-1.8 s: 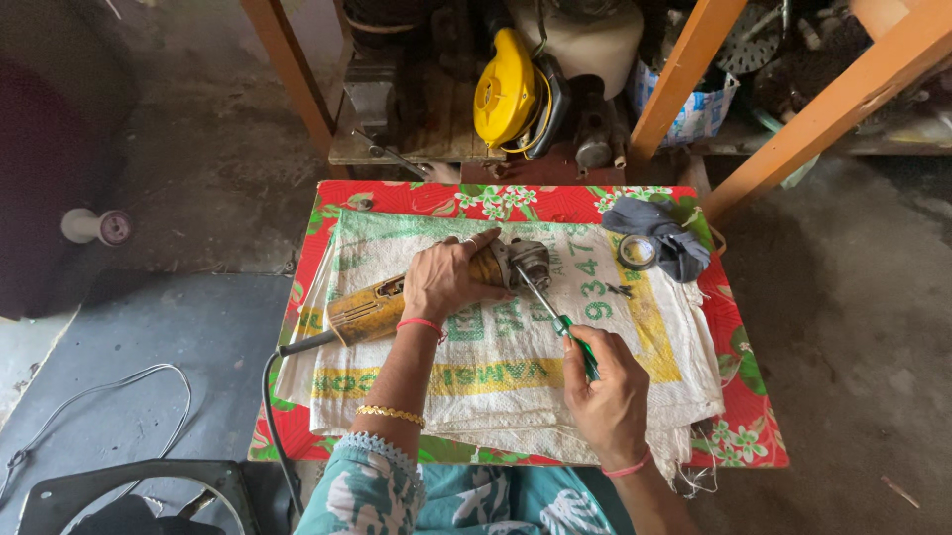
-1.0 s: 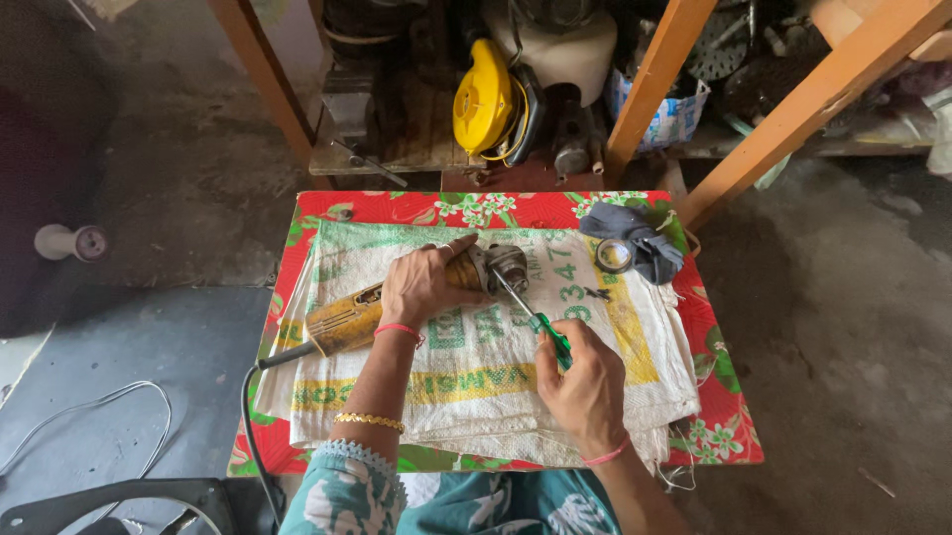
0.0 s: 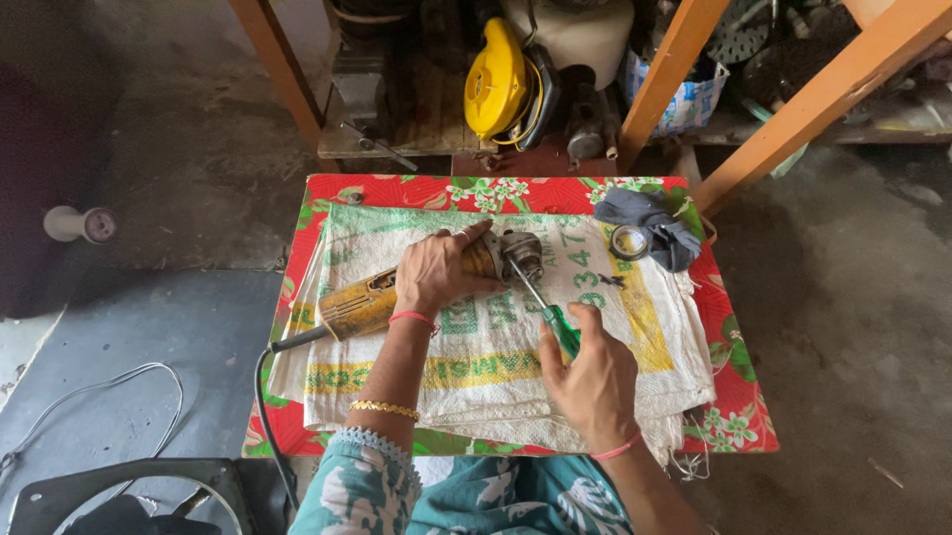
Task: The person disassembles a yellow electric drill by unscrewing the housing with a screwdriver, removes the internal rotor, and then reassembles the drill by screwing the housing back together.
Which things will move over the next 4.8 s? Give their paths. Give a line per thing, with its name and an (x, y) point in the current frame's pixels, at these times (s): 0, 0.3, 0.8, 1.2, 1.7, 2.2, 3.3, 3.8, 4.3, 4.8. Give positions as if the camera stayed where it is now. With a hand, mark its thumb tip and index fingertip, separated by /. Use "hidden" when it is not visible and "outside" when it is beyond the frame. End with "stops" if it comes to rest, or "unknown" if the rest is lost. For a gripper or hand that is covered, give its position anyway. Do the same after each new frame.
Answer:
green-handled screwdriver: (549, 312) (551, 311) (550, 309) (551, 306) (548, 307) (548, 305) (554, 302) (554, 300) (561, 307) (579, 284)
right hand: (547, 329)/(569, 313) (554, 333)/(563, 315) (556, 325)/(563, 313) (549, 317)/(567, 314) (536, 324)/(564, 309) (546, 321)/(563, 306) (557, 322)/(565, 309) (557, 314)/(569, 306) (568, 321)/(571, 305) (583, 297)/(594, 284)

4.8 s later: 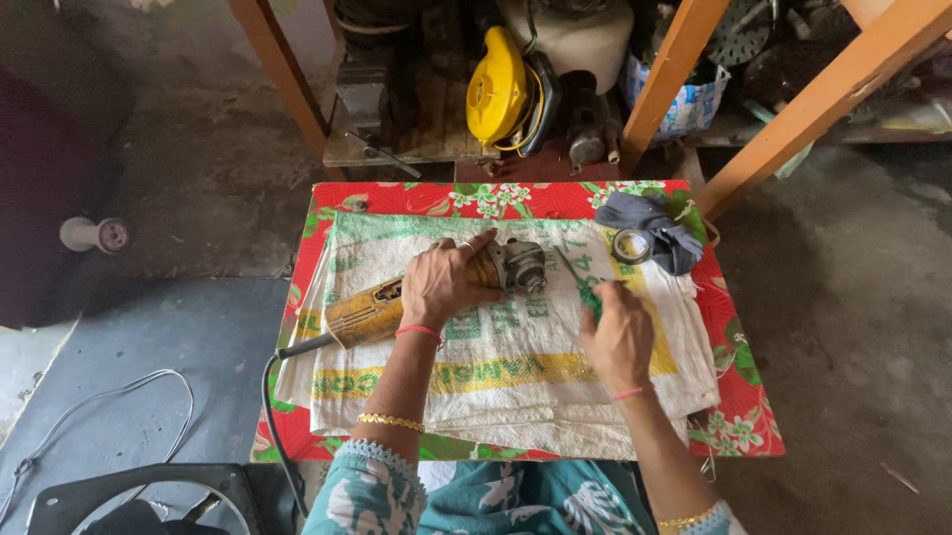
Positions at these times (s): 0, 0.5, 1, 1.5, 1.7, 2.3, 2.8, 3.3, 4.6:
green-handled screwdriver: (583, 288) (582, 312) (581, 340) stops
right hand: (587, 301)/(598, 288) (510, 272)/(518, 267) (511, 271)/(516, 266) (511, 275)/(516, 266) (514, 277)/(513, 264) (511, 274)/(521, 264) stops

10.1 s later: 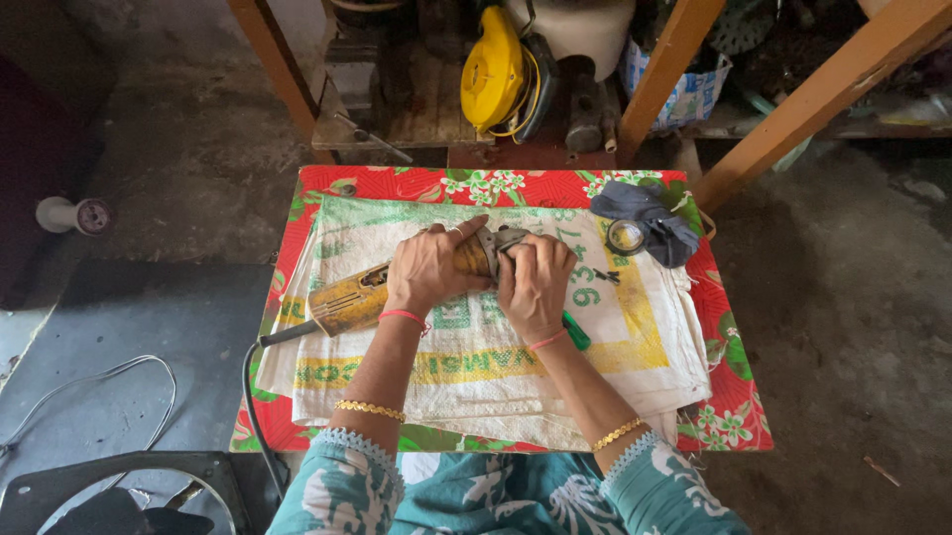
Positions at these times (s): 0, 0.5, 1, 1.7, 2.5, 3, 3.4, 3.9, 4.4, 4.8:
green-handled screwdriver: (574, 330) (574, 330) (574, 330) (578, 285) (550, 303) stops
right hand: (502, 255)/(512, 252) (501, 254)/(510, 249) (503, 251)/(508, 246) (581, 299)/(596, 295) (561, 330)/(574, 319) (556, 326)/(571, 318) stops

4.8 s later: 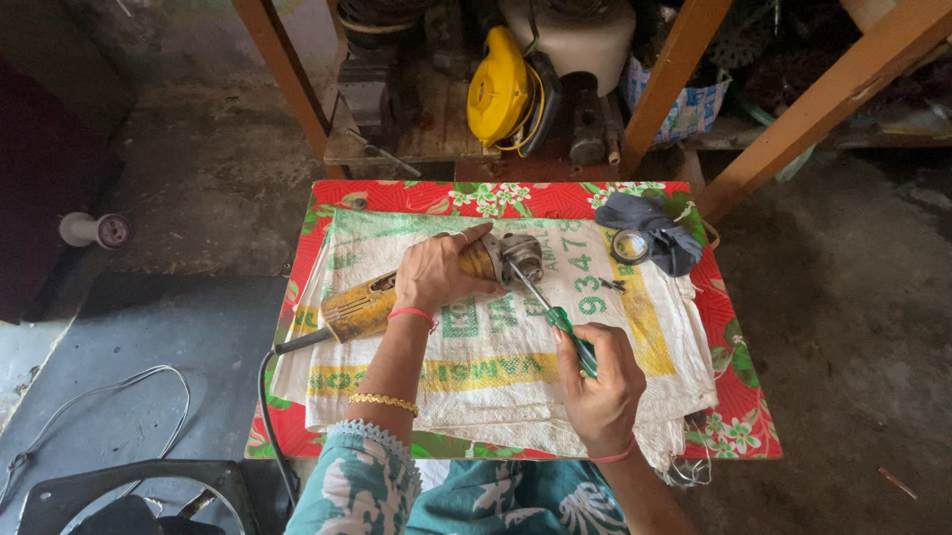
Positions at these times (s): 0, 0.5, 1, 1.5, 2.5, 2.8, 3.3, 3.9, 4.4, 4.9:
green-handled screwdriver: (553, 314) (555, 313) (549, 313) (551, 312) hidden hidden hidden hidden (571, 345) (571, 345)
right hand: (562, 333)/(578, 328) (564, 332)/(578, 330) (556, 336)/(563, 316) (558, 331)/(562, 316) (519, 282)/(530, 277) (506, 270)/(516, 265) (510, 272)/(519, 262) (507, 275)/(515, 267) (573, 267)/(584, 265) (509, 260)/(509, 238)

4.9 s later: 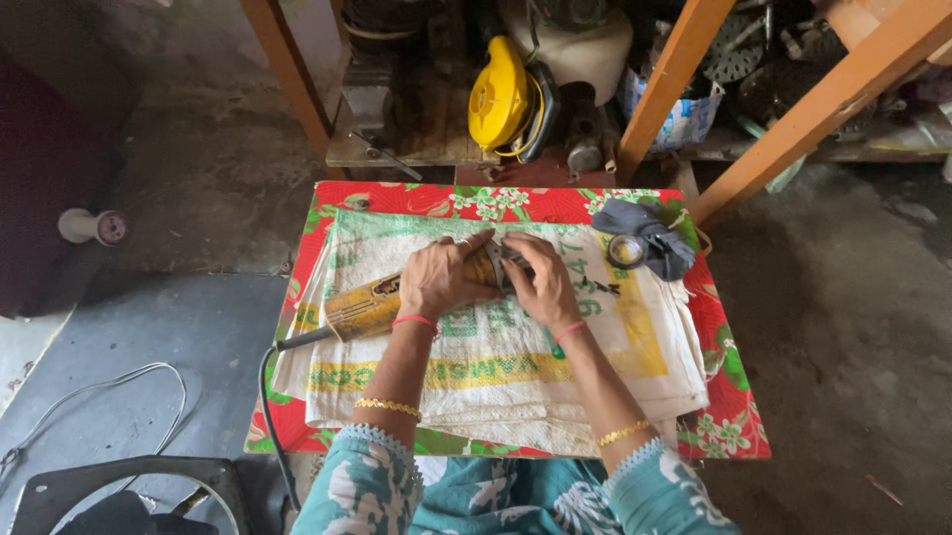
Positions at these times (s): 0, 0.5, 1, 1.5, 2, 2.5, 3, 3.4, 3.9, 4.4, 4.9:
yellow electric drill (grinder body): (414, 290) (413, 288) (412, 290) (410, 291) (420, 311) (421, 313) (417, 301) (408, 292) stops
round metal gear cover with spindle: (516, 262) (514, 262) (513, 262) (512, 268) (531, 305) (528, 304) (526, 287) (521, 273) (519, 262) (522, 274) (563, 264)
left hand: (499, 301)/(488, 228) (499, 302)/(488, 227) (502, 300)/(483, 221) (496, 305)/(474, 227) (502, 318)/(469, 248) (498, 323)/(473, 255) (499, 315)/(464, 243) (485, 317)/(462, 235) (473, 303)/(460, 236) (475, 305)/(460, 234) (472, 301)/(457, 241)
right hand: (507, 264)/(507, 242) (506, 264)/(509, 242) (506, 263)/(508, 243) (519, 253)/(517, 236) (550, 280)/(550, 272) (550, 282)/(543, 270) (529, 299)/(541, 267) (507, 308)/(546, 256) (510, 279)/(518, 242) (508, 280)/(527, 256) (586, 252)/(569, 245)

